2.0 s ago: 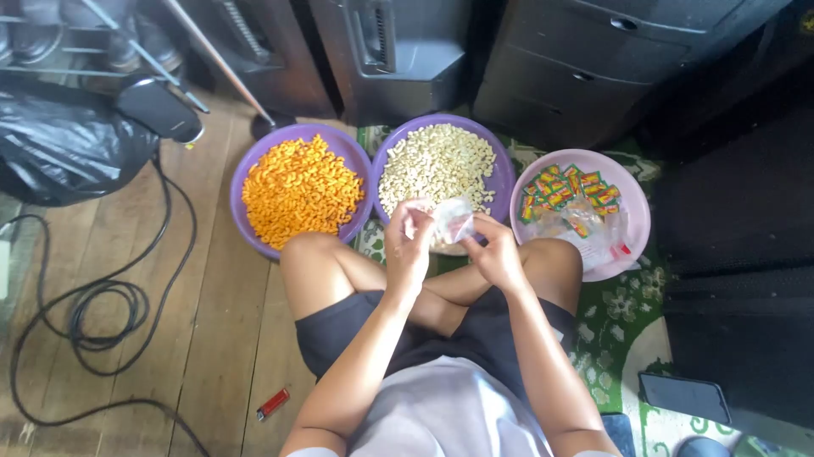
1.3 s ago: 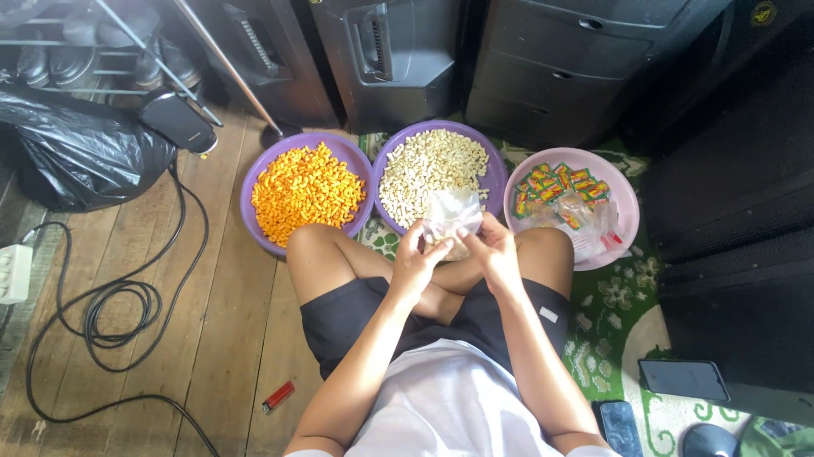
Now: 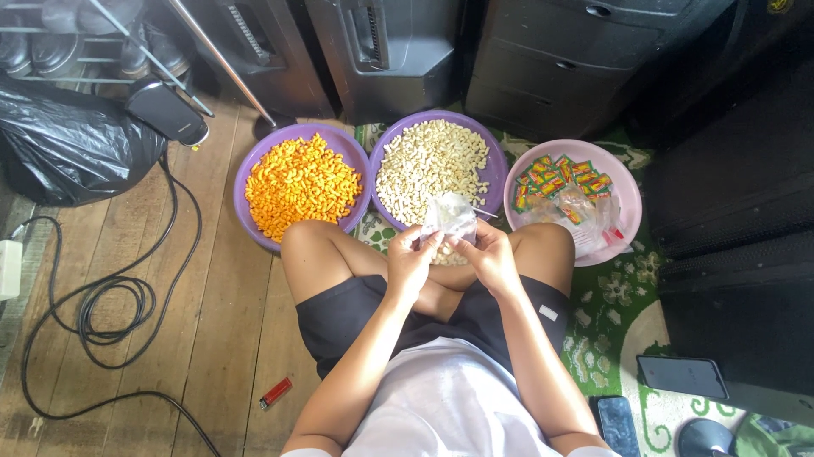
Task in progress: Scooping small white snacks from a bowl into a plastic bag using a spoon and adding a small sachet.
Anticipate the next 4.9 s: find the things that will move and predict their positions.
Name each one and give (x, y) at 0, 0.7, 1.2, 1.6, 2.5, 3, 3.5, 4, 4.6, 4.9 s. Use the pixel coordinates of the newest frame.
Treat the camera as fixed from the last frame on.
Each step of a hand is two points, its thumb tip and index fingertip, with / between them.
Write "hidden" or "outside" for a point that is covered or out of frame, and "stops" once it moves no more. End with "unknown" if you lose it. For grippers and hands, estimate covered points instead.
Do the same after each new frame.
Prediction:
small clear plastic bag: (449, 227) (453, 227) (449, 233) (448, 230) (435, 200) (438, 201) (434, 219) (434, 210) (433, 207) (430, 202)
left hand: (443, 235)/(441, 233) (454, 238)/(443, 229) (450, 241)/(445, 234) (444, 236)/(441, 230) (424, 198)/(424, 192) (430, 193)/(416, 183) (428, 213)/(418, 204) (425, 215)/(423, 209) (421, 204)/(417, 198) (419, 198)/(415, 197)
right hand: (445, 238)/(450, 232) (451, 237)/(456, 228) (445, 240)/(451, 241) (449, 239)/(455, 238) (446, 202)/(443, 199) (443, 207)/(444, 184) (441, 214)/(443, 200) (445, 208)/(443, 201) (473, 214)/(474, 213) (499, 207)/(498, 205)

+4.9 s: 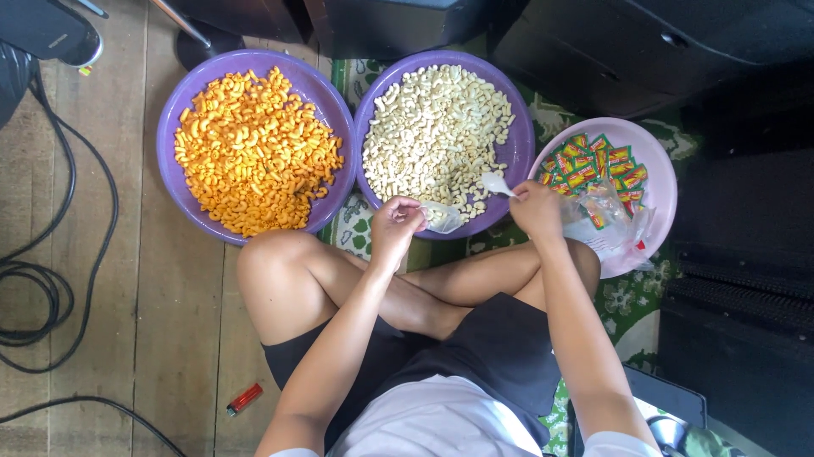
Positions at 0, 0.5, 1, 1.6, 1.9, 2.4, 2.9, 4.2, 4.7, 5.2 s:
white plastic spoon: (504, 189) (490, 194) (496, 195) (495, 193) (496, 192) (475, 213) (453, 214) (447, 218) (473, 209) (509, 192)
right hand: (514, 201)/(513, 196) (497, 205)/(492, 198) (503, 206)/(499, 200) (503, 206)/(499, 199) (503, 204)/(499, 195) (489, 226)/(480, 215) (463, 221)/(456, 213) (445, 217)/(440, 219) (488, 208)/(482, 206) (521, 190)/(519, 187)

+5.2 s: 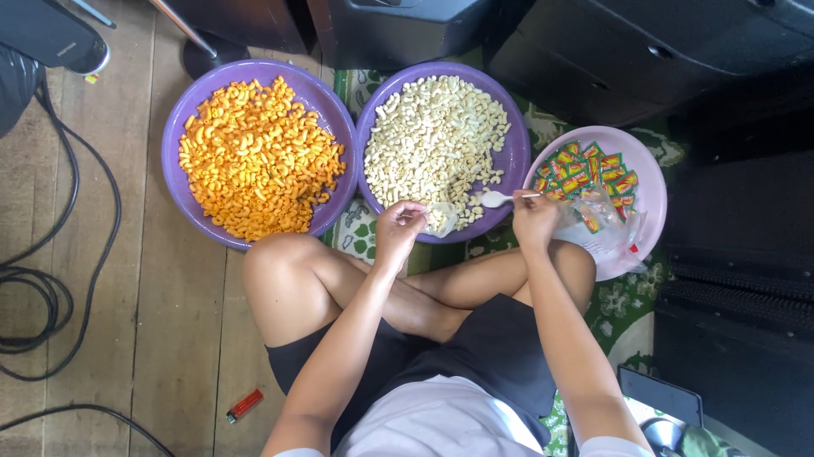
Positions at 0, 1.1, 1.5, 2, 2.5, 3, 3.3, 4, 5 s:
white plastic spoon: (506, 198) (495, 200) (497, 196) (494, 199) (497, 199) (464, 222) (461, 224) (451, 222) (450, 225)
right hand: (517, 196)/(515, 193) (512, 197)/(512, 195) (509, 197)/(507, 192) (507, 198)/(506, 193) (518, 198)/(514, 192) (463, 223)/(457, 220) (458, 223)/(453, 222) (448, 223)/(443, 222) (447, 225)/(443, 222)

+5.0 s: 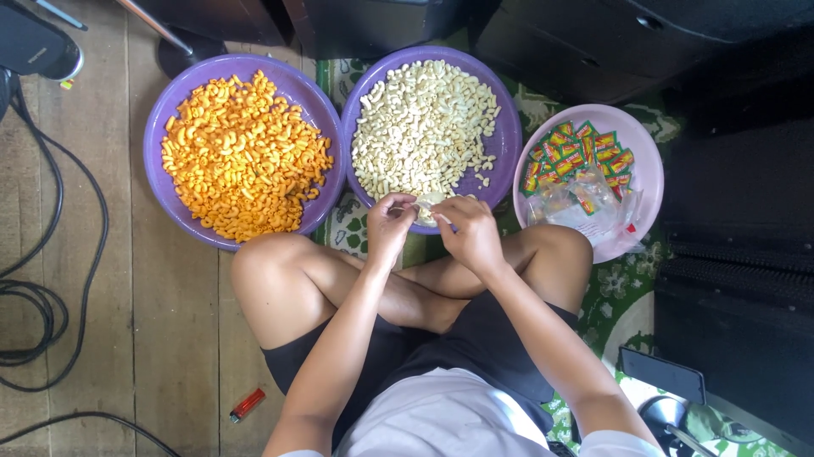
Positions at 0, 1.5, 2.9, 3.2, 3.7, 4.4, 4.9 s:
white plastic spoon: (439, 216) (478, 190) (446, 220) (443, 219) (440, 212) (440, 212) (486, 192)
right hand: (436, 216)/(432, 213) (492, 189)/(490, 184) (445, 219)/(439, 216) (439, 218)/(434, 216) (440, 214)/(435, 214) (440, 213)/(436, 212) (504, 197)/(497, 194)

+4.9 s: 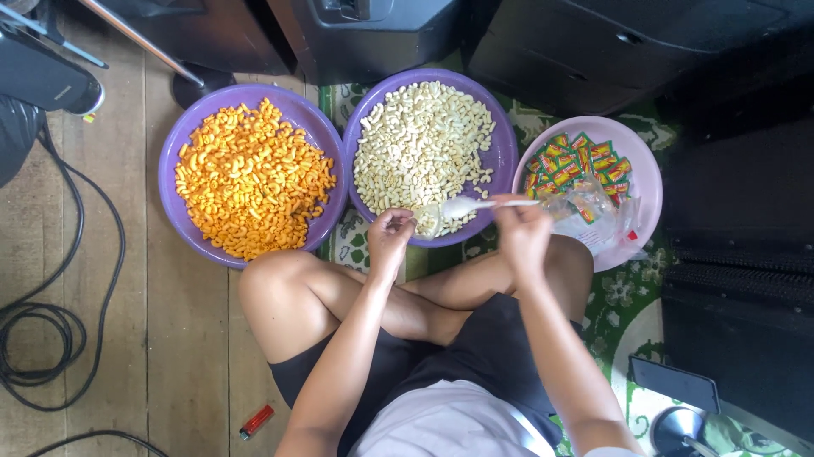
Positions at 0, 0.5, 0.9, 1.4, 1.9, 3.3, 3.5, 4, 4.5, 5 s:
white plastic spoon: (481, 204) (514, 170) (492, 182) (490, 187) (439, 226) (501, 200) (487, 202) (480, 201) stops
right hand: (499, 208)/(492, 206) (523, 173)/(520, 167) (502, 181)/(498, 177) (510, 186)/(505, 183) (438, 228)/(433, 225) (512, 196)/(510, 195) (499, 199)/(497, 197) (491, 196)/(489, 194) stops

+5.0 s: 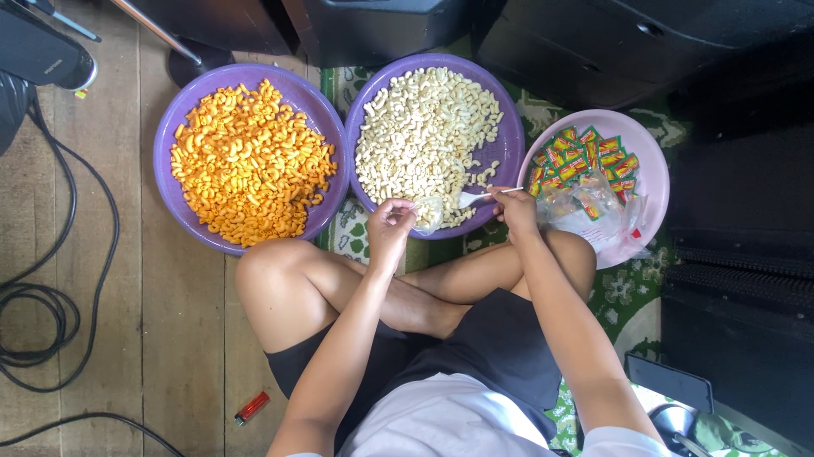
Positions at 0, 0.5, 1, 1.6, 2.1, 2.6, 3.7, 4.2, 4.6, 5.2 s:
white plastic spoon: (485, 196) (478, 194) (482, 192) (438, 218) (440, 222) (437, 220) (446, 219) (501, 189) (477, 193) (484, 193)
right hand: (492, 191)/(489, 189) (490, 191)/(487, 188) (501, 191)/(496, 187) (434, 218)/(434, 220) (439, 219)/(434, 220) (435, 221)/(430, 219) (451, 222)/(442, 219) (516, 187)/(511, 182) (485, 193)/(481, 189) (500, 191)/(497, 188)

